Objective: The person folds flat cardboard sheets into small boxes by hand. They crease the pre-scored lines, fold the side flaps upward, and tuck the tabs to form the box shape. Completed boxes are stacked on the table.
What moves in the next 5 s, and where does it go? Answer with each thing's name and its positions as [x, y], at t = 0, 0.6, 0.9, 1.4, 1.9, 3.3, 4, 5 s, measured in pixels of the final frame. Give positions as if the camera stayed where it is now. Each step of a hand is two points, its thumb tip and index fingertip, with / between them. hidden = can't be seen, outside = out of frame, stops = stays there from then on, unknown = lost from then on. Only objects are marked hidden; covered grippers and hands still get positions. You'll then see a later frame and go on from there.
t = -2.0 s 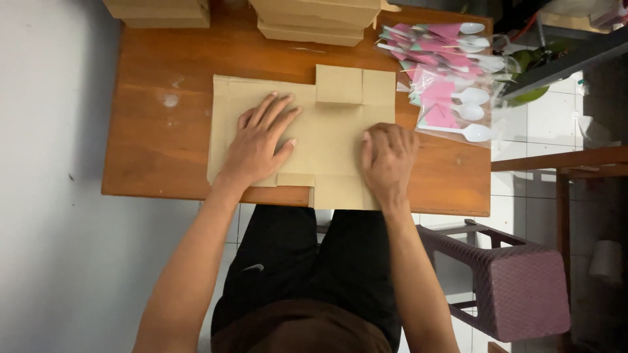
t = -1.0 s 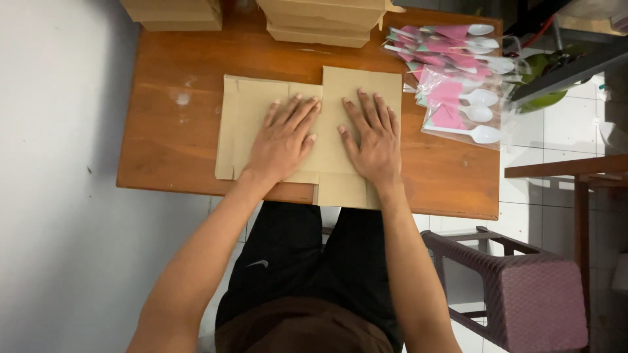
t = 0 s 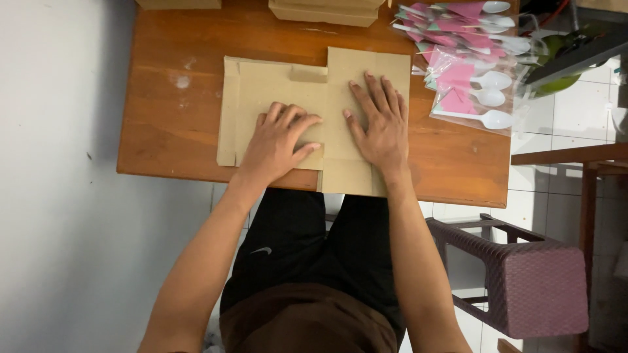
left hand: [316, 146]/[319, 123] [275, 172]/[275, 147] [265, 145]/[273, 141] [284, 147]/[284, 127] [243, 126]/[253, 119] [271, 101]/[294, 92] [239, 99]/[238, 68] [227, 92]/[223, 71]
right hand: [346, 113]/[350, 85] [346, 112]/[351, 85] [347, 111]/[352, 86] [347, 110]/[352, 85] [345, 115]/[347, 101] [303, 109]/[311, 95] [314, 105]/[311, 92] [317, 106]/[311, 94]

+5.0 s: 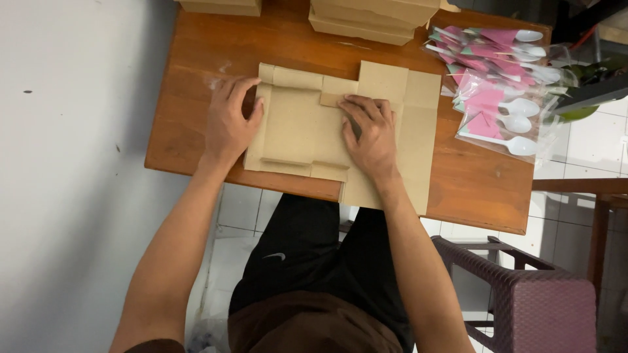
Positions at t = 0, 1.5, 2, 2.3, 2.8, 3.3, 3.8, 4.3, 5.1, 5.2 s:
left hand: [259, 98]/[258, 78] [263, 124]/[253, 102] [263, 110]/[273, 83] [270, 105]/[271, 75] [283, 171]/[276, 110] [298, 159]/[284, 118] [307, 122]/[288, 81] [290, 196]/[281, 156] [296, 186]/[303, 159] [291, 180]/[299, 161]
right hand: [346, 119]/[340, 107] [346, 118]/[341, 107] [347, 117]/[342, 107] [349, 117]/[343, 105] [331, 123]/[340, 105] [310, 154]/[311, 123] [315, 152]/[311, 123] [311, 181]/[309, 138] [320, 161]/[314, 141] [320, 160]/[314, 142]

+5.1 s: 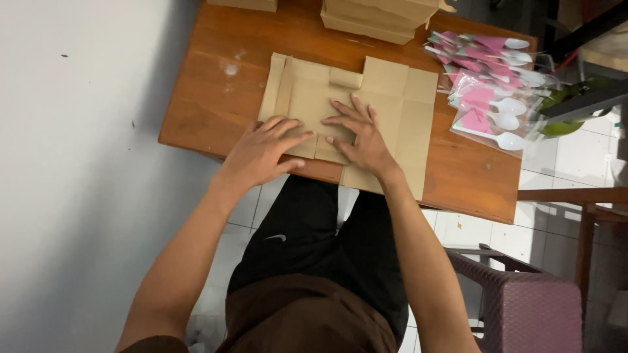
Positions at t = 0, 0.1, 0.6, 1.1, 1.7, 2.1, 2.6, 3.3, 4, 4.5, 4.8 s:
left hand: [305, 163]/[311, 139] [300, 157]/[308, 141] [297, 131]/[301, 115] [283, 117]/[299, 103] [283, 125]/[295, 103] [290, 144]/[302, 115] [309, 134]/[316, 119] [342, 118]/[343, 76] stops
right hand: [327, 142]/[322, 124] [327, 142]/[322, 124] [327, 140]/[325, 122] [337, 137]/[327, 121] [354, 178]/[339, 161] [419, 174]/[431, 162] [420, 170]/[428, 158] [370, 97]/[389, 71] [369, 182]/[366, 153] [400, 185]/[417, 161] [399, 198]/[401, 180]

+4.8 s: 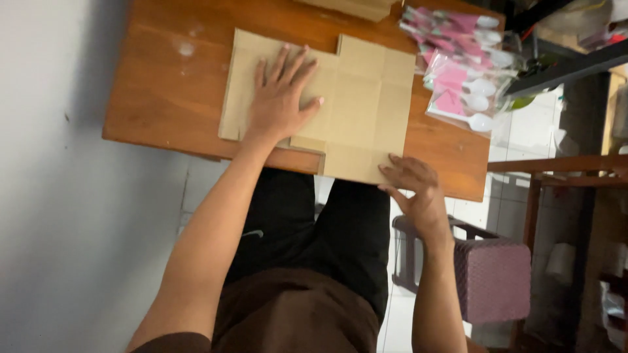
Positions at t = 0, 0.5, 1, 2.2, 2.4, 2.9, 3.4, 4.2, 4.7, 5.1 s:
left hand: [321, 100]/[316, 61] [322, 95]/[318, 57] [321, 95]/[318, 56] [325, 96]/[320, 61] [325, 96]/[321, 61] [323, 94]/[320, 59] [320, 94]/[318, 61] [313, 85]/[318, 79] [318, 122]/[328, 118] [326, 129]/[338, 112]
right hand: [380, 186]/[382, 168] [390, 182]/[387, 160] [383, 120]/[403, 98] [388, 160]/[378, 164] [336, 189]/[342, 157] [360, 154]/[353, 143] [363, 144]/[355, 142] [387, 140]/[363, 112] [383, 131]/[358, 121] [379, 133]/[359, 122]

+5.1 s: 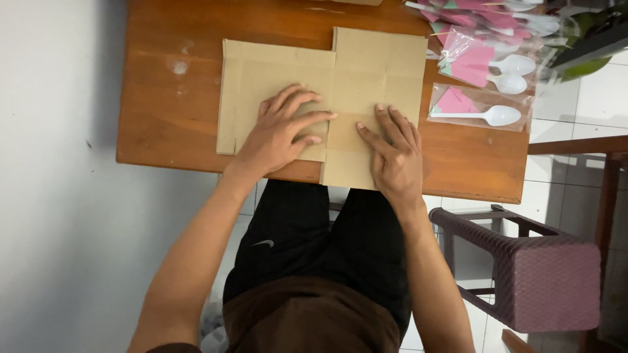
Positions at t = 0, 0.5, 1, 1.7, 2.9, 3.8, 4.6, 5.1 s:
left hand: [320, 139]/[331, 119] [275, 159]/[280, 127] [266, 133]/[270, 134] [254, 130]/[247, 103] [221, 138]/[219, 148] [240, 141]/[225, 111] [273, 109]/[257, 69] [258, 162]/[266, 139]
right hand: [380, 138]/[357, 128] [383, 138]/[359, 129] [386, 143]/[360, 128] [381, 143]/[361, 129] [383, 143]/[359, 128] [308, 157]/[308, 162] [313, 158]/[302, 141] [311, 152]/[305, 147]

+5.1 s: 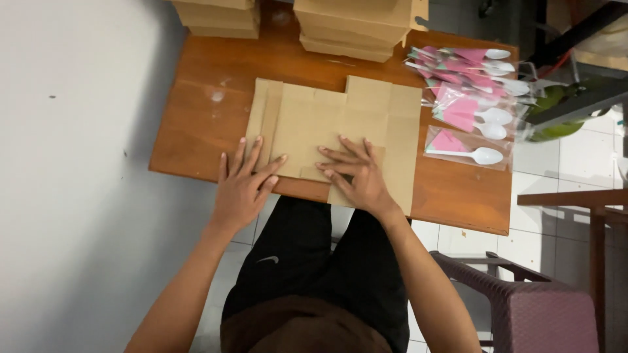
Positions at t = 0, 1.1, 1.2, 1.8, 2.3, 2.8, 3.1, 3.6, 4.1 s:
left hand: [277, 176]/[285, 157] [276, 114]/[289, 84] [277, 112]/[287, 99] [261, 116]/[268, 109] [260, 97]/[258, 76] [262, 102]/[260, 100] [249, 101]/[244, 118] [333, 120]/[340, 91] [333, 119]/[338, 114]
right hand: [324, 171]/[318, 168] [320, 166]/[319, 143] [321, 165]/[319, 144] [327, 166]/[322, 148] [327, 160]/[323, 144] [329, 163]/[322, 145] [329, 162]/[324, 146] [331, 167]/[325, 149] [331, 166]/[329, 150]

